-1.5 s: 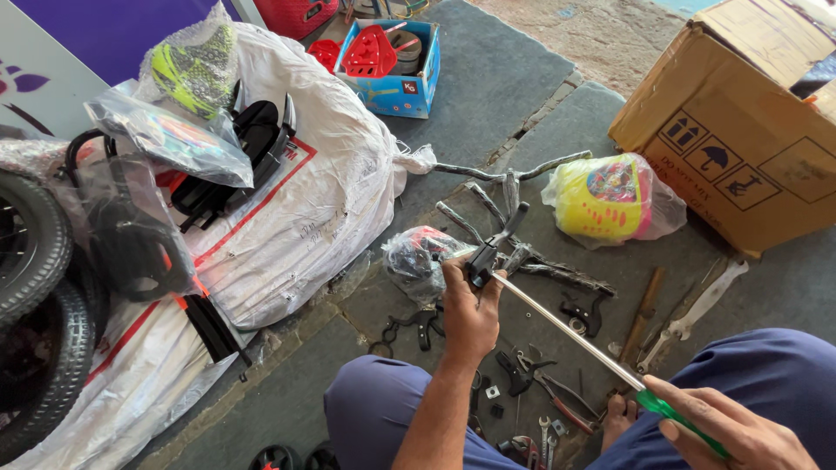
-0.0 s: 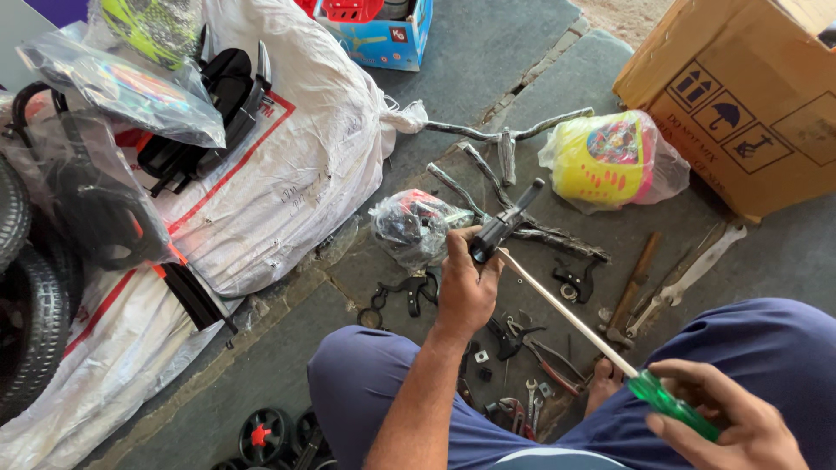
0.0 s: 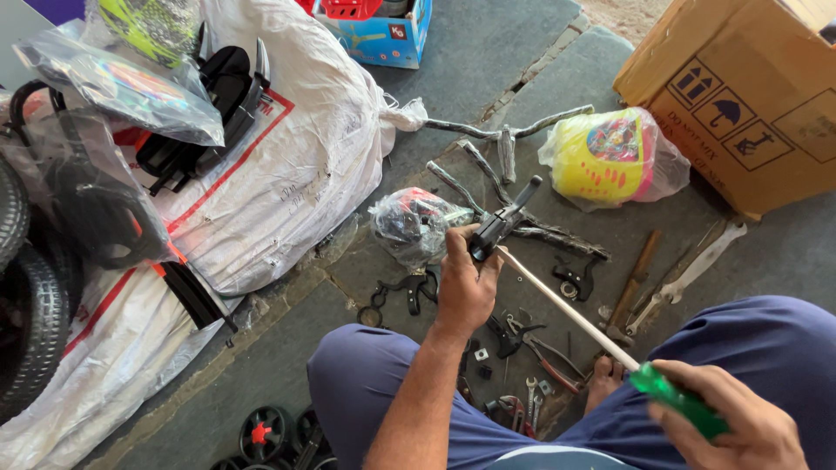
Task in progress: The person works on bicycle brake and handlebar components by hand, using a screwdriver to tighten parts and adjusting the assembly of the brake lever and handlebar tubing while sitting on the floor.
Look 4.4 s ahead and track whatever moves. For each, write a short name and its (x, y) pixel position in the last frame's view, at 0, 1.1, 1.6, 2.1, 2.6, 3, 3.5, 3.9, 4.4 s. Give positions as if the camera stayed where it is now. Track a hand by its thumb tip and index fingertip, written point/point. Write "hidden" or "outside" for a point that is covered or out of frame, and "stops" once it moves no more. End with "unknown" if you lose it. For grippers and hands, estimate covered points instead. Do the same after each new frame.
green-handled screwdriver: (617, 352) (473, 334) (468, 361) stops
black brake lever: (496, 227) (426, 276) stops
black brake lever: (576, 275) (576, 275) (576, 275) (560, 257) (539, 248) (525, 254) (514, 226) (525, 237) (491, 207)
left hand: (504, 248)/(482, 232) (447, 263)/(419, 269) (461, 239)/(447, 235) (487, 230)/(472, 225) (486, 230)/(481, 227) (506, 235)/(501, 231) (501, 251)/(503, 240) (521, 280)/(508, 255) (491, 247)/(475, 230)
right hand: (659, 412)/(667, 371) (506, 358)/(490, 334) (509, 307)/(501, 290) (555, 272)/(563, 266) (549, 256)/(541, 256) (543, 264)/(530, 259) (557, 224)/(545, 231) (545, 224)/(535, 233) (532, 318)/(524, 309)

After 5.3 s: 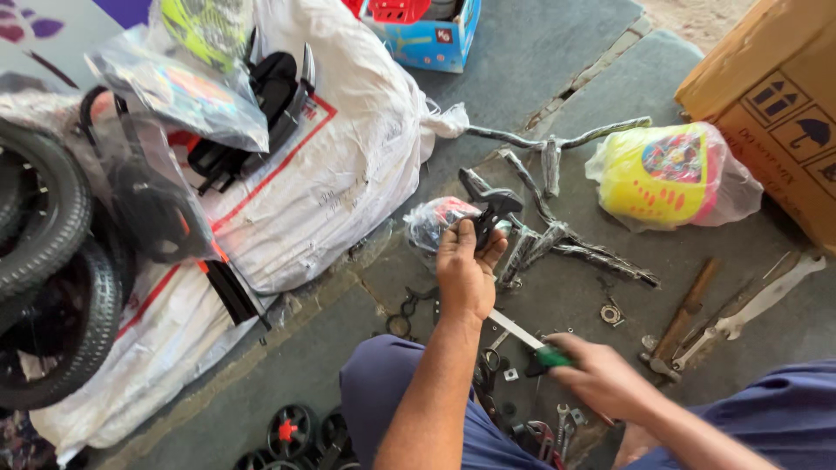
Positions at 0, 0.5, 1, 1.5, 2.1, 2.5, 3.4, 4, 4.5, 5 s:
green-handled screwdriver: (522, 334) (611, 344) (608, 346) (618, 346) (498, 370) (499, 396) stops
black brake lever: (491, 213) (503, 217) (512, 218) (517, 218) (468, 272) (471, 260) (469, 274) (468, 283) stops
left hand: (464, 225)/(472, 223) (476, 226)/(480, 223) (484, 227)/(489, 226) (485, 227)/(491, 229) (476, 290)/(473, 282) (509, 275)/(491, 265) (539, 262)/(531, 258) (570, 294)/(572, 290) (556, 284)/(554, 281) (521, 265)/(524, 256)
right hand: (558, 374)/(554, 347) (640, 402)/(645, 354) (647, 404)/(653, 356) (645, 397)/(650, 360) (532, 391)/(524, 365) (594, 314)/(612, 307) (558, 286)/(561, 278) (577, 303)/(587, 287) (576, 308)/(571, 293) (575, 300)/(567, 292)

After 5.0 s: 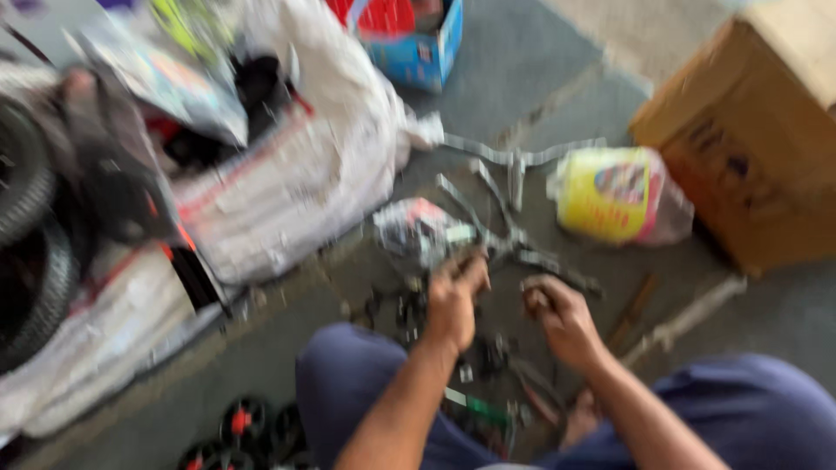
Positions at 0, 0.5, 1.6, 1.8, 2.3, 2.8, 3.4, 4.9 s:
black brake lever: (494, 355) (480, 344) (504, 243) (517, 256) (528, 269) (536, 278) (536, 280) (513, 259)
left hand: (481, 263)/(484, 255) (444, 241)/(461, 252) (474, 253)/(489, 269) (484, 261)/(501, 276) (496, 269)/(517, 271) (494, 274)/(510, 293) (509, 282)/(518, 290) (499, 275)/(503, 265)
right hand: (530, 299)/(524, 292) (497, 353)/(502, 351) (568, 275)/(561, 264) (527, 298)/(524, 287) (520, 295)/(520, 289) (522, 294)/(543, 257) (525, 300)/(527, 269) (526, 288)/(530, 277)

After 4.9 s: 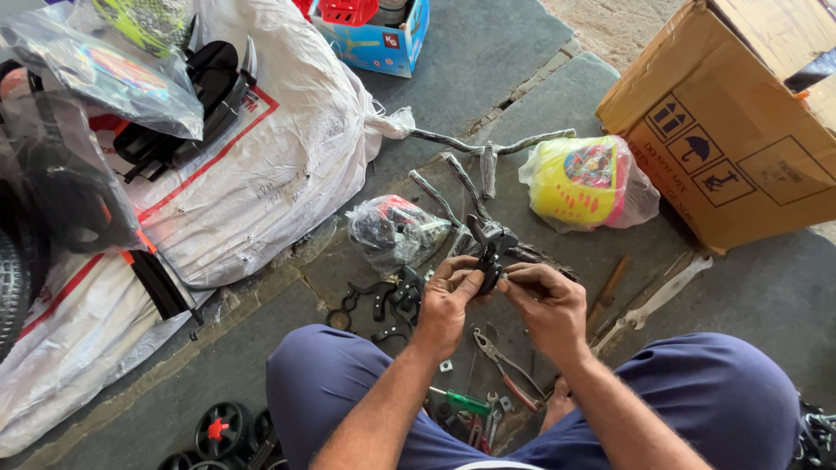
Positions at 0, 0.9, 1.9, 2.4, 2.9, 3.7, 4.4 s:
green-handled screwdriver: (441, 393) (441, 393) (441, 393) (440, 412) (496, 332) (571, 339) (569, 359)
black brake lever: (490, 257) (494, 272) (495, 256) (432, 242) (438, 225) (455, 235) (460, 242)
left hand: (477, 273)/(481, 263) (481, 283)/(485, 274) (500, 292)/(491, 259) (453, 266)/(447, 264) (457, 248)/(445, 243) (469, 257)/(450, 241) (467, 265)/(448, 242)
right hand: (504, 285)/(507, 274) (508, 289)/(510, 278) (504, 279)/(499, 265) (472, 411)/(465, 403) (532, 372)/(530, 330) (633, 413)/(607, 367) (610, 403)/(613, 370)

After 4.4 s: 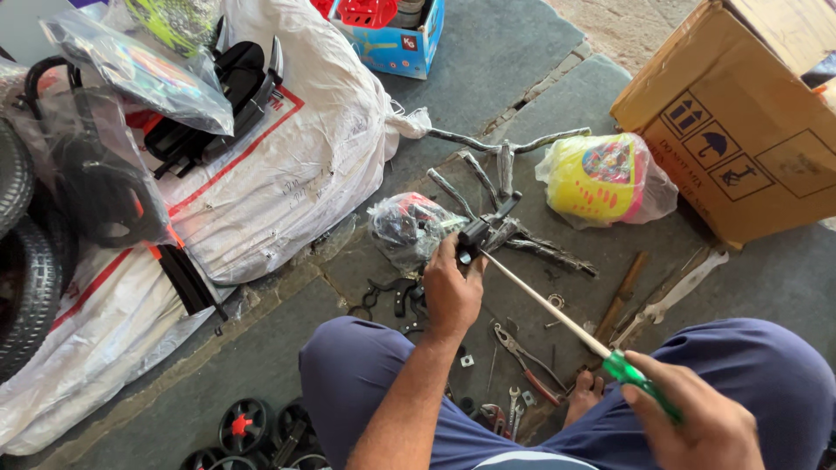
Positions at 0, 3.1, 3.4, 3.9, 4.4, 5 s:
green-handled screwdriver: (590, 342) hidden hidden (492, 383) stops
black brake lever: (477, 234) hidden hidden (506, 301) stops
plastic-wrapped handlebar: (490, 235) (490, 235) (553, 222) (601, 241) (614, 259) (563, 223)
left hand: (484, 256)/(465, 234) (490, 280)/(474, 274) (498, 270)/(481, 260) (531, 270)/(495, 234) (527, 276)/(520, 285) (540, 290)/(526, 286)
right hand: (632, 386)/(633, 354) (541, 268)/(556, 265) (577, 252)/(590, 253) (672, 291)/(677, 282) (593, 283)/(597, 219) (571, 210)/(530, 212)

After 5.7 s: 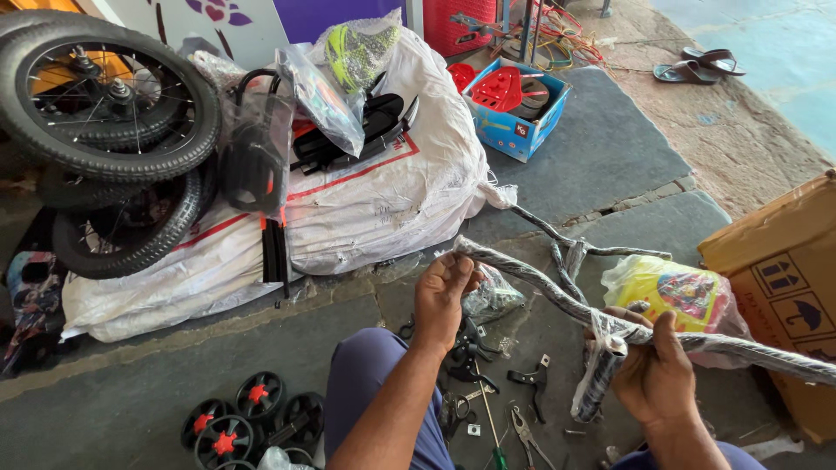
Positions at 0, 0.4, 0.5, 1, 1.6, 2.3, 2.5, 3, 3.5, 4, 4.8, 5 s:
plastic-wrapped handlebar: (609, 326) (614, 327) (619, 333) (622, 354) (634, 356) (633, 359) (629, 360) (632, 364) (612, 354) (597, 361) (630, 337) (671, 345)
left hand: (467, 263)/(472, 262) (468, 267)/(473, 268) (472, 269)/(477, 267) (437, 272)/(455, 274) (472, 345)/(477, 353) (467, 345)/(464, 348) (464, 333)/(454, 339) (428, 295)/(431, 315) (443, 333)/(443, 326) (437, 324)/(430, 326) (549, 345)/(543, 343) (497, 291)/(493, 289)
right hand: (671, 314)/(609, 312) (676, 314)/(613, 315) (673, 315)/(610, 318) (667, 328)/(617, 339) (675, 345)/(639, 343) (672, 353)/(641, 346) (664, 351)/(637, 350) (656, 351)/(635, 348) (625, 352)/(613, 349) (616, 350)/(605, 352) (649, 355)/(647, 339) (715, 344)/(685, 339)

